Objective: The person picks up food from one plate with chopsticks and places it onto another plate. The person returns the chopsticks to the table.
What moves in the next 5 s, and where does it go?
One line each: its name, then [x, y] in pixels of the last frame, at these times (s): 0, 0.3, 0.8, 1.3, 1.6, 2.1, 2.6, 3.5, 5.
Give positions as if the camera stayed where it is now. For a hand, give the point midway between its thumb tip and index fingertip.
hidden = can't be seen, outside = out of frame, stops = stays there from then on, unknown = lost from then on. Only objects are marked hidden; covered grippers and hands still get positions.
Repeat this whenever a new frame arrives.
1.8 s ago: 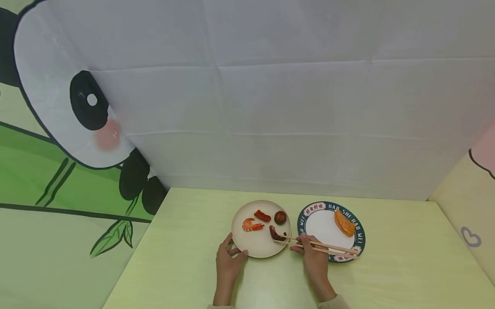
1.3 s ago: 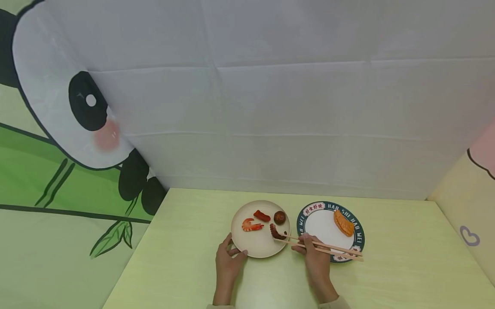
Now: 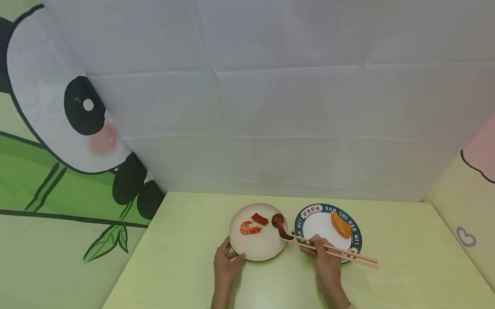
wooden chopsticks: [332, 251] [336, 252] [342, 252] [350, 253] [354, 254] [358, 256] [364, 259] [373, 264] [387, 270]
dark curved food piece: [284, 233] [287, 233] [294, 233] [300, 232] [303, 232] [308, 232] [313, 234] [320, 236] [332, 239]
right hand: [306, 235] [309, 235] [317, 235] [323, 236] [326, 237] [330, 237] [336, 240] [343, 241] [357, 245]

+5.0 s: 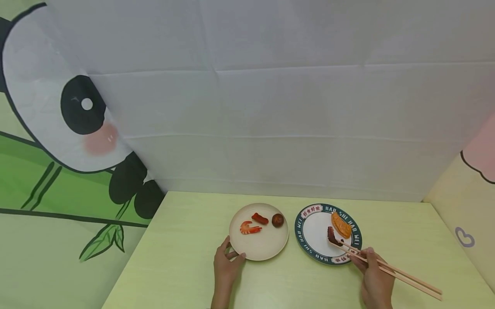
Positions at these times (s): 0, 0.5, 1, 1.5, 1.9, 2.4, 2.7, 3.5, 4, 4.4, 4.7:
wooden chopsticks: [387, 270] [391, 271] [393, 271] [395, 271] [395, 270] [394, 269] [394, 269] [400, 274] [403, 271] [396, 266] [387, 263]
right hand: [357, 245] [361, 247] [362, 247] [363, 246] [363, 247] [363, 248] [363, 248] [371, 249] [372, 245] [365, 240] [357, 239]

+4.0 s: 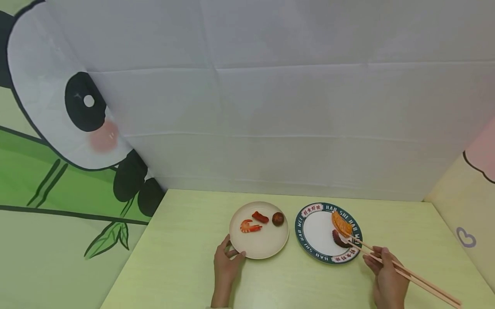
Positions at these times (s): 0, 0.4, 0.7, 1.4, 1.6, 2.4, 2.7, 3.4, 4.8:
wooden chopsticks: [402, 271] [395, 266] [386, 262] [366, 252] [362, 252] [345, 242] [340, 239] [328, 232] [312, 230]
right hand: [371, 244] [365, 240] [357, 239] [340, 234] [336, 233] [319, 227] [314, 225] [302, 220] [284, 220]

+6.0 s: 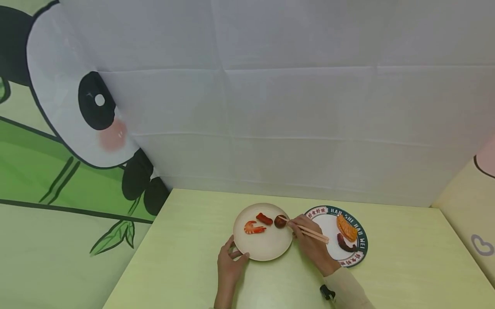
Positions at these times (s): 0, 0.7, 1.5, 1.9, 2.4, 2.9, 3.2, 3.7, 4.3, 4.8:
wooden chopsticks: [306, 230] [303, 229] [300, 229] [308, 226] [319, 228] [319, 229] [319, 229] [315, 231] [318, 232] [322, 233]
right hand: [280, 224] [277, 223] [274, 223] [282, 218] [295, 218] [294, 221] [294, 222] [292, 223] [294, 223] [297, 223]

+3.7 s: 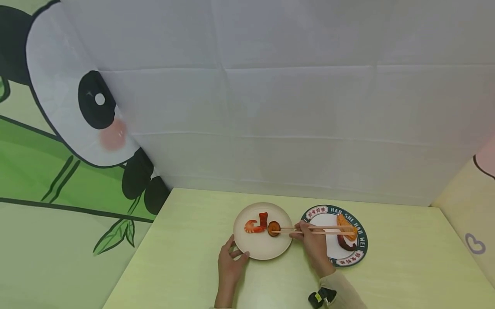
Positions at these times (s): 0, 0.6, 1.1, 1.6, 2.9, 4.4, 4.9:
wooden chopsticks: [315, 230] [317, 231] [321, 232] [325, 234] [339, 241] [356, 246] [359, 247]
round brown mushroom: [274, 228] [275, 226] [278, 225] [280, 224] [291, 225] [306, 225] [309, 226]
right hand: [291, 223] [293, 222] [296, 222] [297, 223] [309, 228] [326, 229] [329, 231]

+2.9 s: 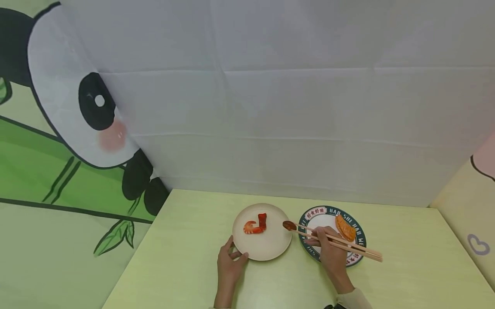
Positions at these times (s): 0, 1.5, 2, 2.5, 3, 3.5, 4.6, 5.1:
wooden chopsticks: [336, 241] [353, 246] [357, 247] [362, 257] [367, 258] [372, 259] [379, 258] [381, 257]
round brown mushroom: [289, 226] [304, 225] [308, 226] [311, 231] [316, 230] [320, 231] [328, 232] [330, 232]
right hand: [307, 229] [324, 230] [327, 232] [333, 238] [337, 237] [340, 238] [348, 238] [350, 237]

